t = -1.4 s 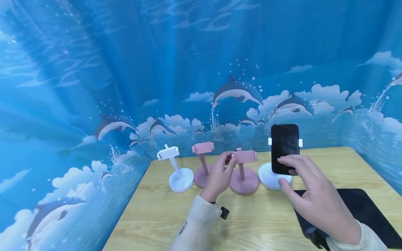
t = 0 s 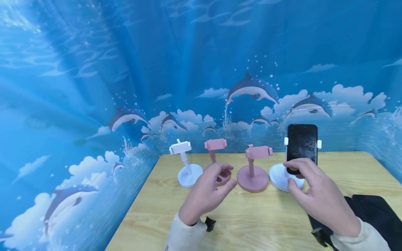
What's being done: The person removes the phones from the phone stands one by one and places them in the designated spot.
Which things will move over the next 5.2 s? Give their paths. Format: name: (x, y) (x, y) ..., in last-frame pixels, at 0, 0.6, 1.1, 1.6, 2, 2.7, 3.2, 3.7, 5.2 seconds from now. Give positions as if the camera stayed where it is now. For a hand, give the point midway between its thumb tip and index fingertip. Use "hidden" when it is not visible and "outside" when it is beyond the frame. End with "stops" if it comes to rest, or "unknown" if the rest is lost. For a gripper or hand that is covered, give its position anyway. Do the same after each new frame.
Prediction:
black smartphone: (302, 149) (302, 149) (302, 149) (300, 151) (300, 151) (301, 152) (301, 155) (282, 174) (259, 194)
white phone stand with wide base: (288, 169) (288, 169) (288, 169) (287, 169) (287, 169) (290, 170) (293, 169) (270, 182) (253, 200)
left hand: (235, 175) (234, 172) (235, 174) (237, 175) (237, 175) (238, 176) (237, 176) (239, 177) (243, 177)
right hand: (285, 171) (298, 160) (322, 147) (320, 148) (315, 147) (315, 148) (318, 149) (299, 164) (273, 179)

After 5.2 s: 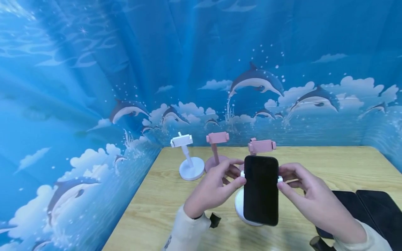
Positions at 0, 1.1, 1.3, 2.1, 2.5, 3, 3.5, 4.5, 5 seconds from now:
black smartphone: (261, 190) (262, 191) (262, 195) (259, 200) (259, 199) (259, 199) (261, 203) stops
white phone stand with wide base: (255, 195) (254, 198) (253, 200) (250, 203) (250, 203) (247, 203) (246, 208) stops
left hand: (245, 173) (245, 183) (244, 185) (242, 191) (241, 187) (241, 190) (244, 192) stops
right hand: (276, 175) (273, 178) (273, 181) (271, 190) (271, 187) (265, 168) (240, 175) stops

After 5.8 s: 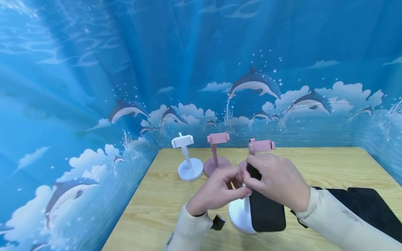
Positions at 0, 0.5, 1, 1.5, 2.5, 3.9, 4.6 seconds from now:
black smartphone: (266, 198) (267, 199) (269, 201) (269, 203) (274, 221) outside hidden
white phone stand with wide base: (247, 203) (248, 202) (248, 202) (248, 202) (250, 200) (257, 200) (260, 200)
left hand: (247, 189) (247, 190) (249, 190) (251, 189) (254, 187) stops
right hand: (249, 172) (252, 174) (252, 175) (251, 176) (262, 200) outside unknown

